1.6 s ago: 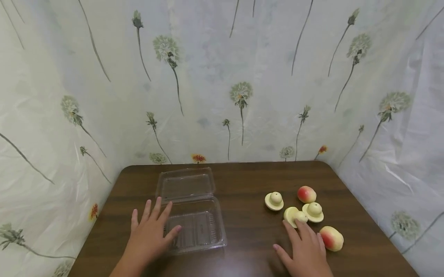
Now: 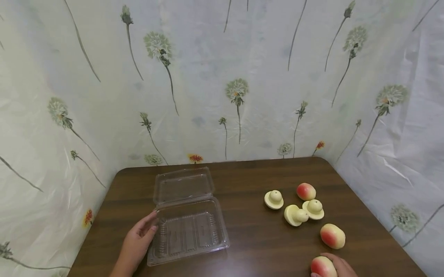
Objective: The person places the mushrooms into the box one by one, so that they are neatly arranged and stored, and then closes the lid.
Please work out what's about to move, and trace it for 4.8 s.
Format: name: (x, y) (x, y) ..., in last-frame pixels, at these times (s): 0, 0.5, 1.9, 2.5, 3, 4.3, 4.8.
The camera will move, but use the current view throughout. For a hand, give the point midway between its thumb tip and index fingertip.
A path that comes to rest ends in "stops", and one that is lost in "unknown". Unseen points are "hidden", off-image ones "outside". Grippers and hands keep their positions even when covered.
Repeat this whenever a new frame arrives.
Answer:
red-capped toy mushroom: (323, 268) (310, 265) (261, 235) (242, 226) (218, 224) (169, 236) (167, 242)
right hand: (321, 258) (306, 255) (261, 230) (243, 221) (221, 220) (175, 232) (174, 237)

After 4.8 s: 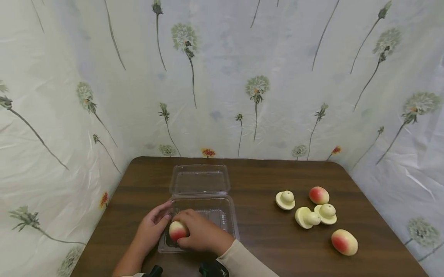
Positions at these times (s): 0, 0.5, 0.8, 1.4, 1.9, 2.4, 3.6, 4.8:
red-capped toy mushroom: (285, 200) (285, 200) (285, 200) (285, 200) (285, 200) (285, 200) (285, 200) (276, 201)
right hand: (186, 228) (189, 233) (187, 233) (188, 223) (213, 218) (247, 209) (282, 194) (278, 196)

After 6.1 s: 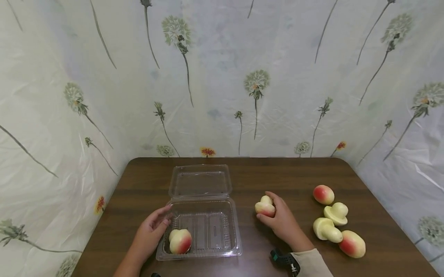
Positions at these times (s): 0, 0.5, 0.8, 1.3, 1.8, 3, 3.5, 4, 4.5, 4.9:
red-capped toy mushroom: (265, 207) (257, 209) (247, 212) (235, 218) (218, 225) (200, 238) stops
right hand: (269, 200) (260, 203) (251, 206) (239, 214) (223, 221) (205, 233) stops

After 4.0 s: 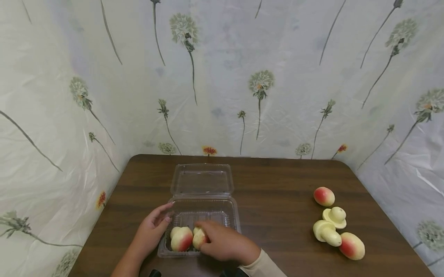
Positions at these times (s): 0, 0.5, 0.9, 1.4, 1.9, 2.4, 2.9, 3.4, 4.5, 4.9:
right hand: (207, 232) (207, 233) (208, 232) (207, 229) (211, 221) (234, 209) (255, 213) (271, 214) (310, 220) (321, 220)

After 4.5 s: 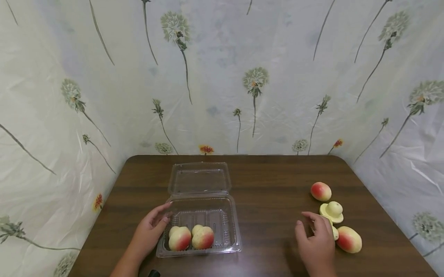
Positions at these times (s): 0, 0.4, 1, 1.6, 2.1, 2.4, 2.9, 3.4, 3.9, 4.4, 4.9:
red-capped toy mushroom: (349, 239) (349, 239) (349, 239) (349, 239) (348, 237) (348, 237) (349, 236) (350, 233) (347, 227) (325, 224) (295, 224)
right hand: (307, 215) (318, 215) (338, 216) (355, 224) (351, 225) (349, 226) (350, 225) (351, 222) (349, 218) (330, 214) (299, 217)

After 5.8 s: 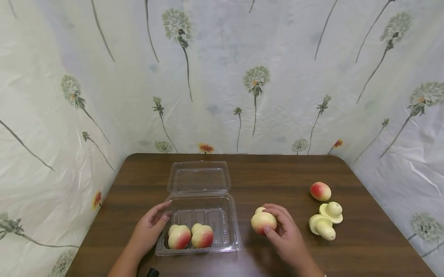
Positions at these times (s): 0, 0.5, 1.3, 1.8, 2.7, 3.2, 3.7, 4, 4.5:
red-capped toy mushroom: (264, 222) (253, 220) (234, 226) (225, 231) (221, 234) (220, 235) (220, 232) stops
right hand: (270, 217) (259, 216) (240, 222) (232, 228) (228, 231) (227, 233) (224, 227) (233, 221) (246, 214)

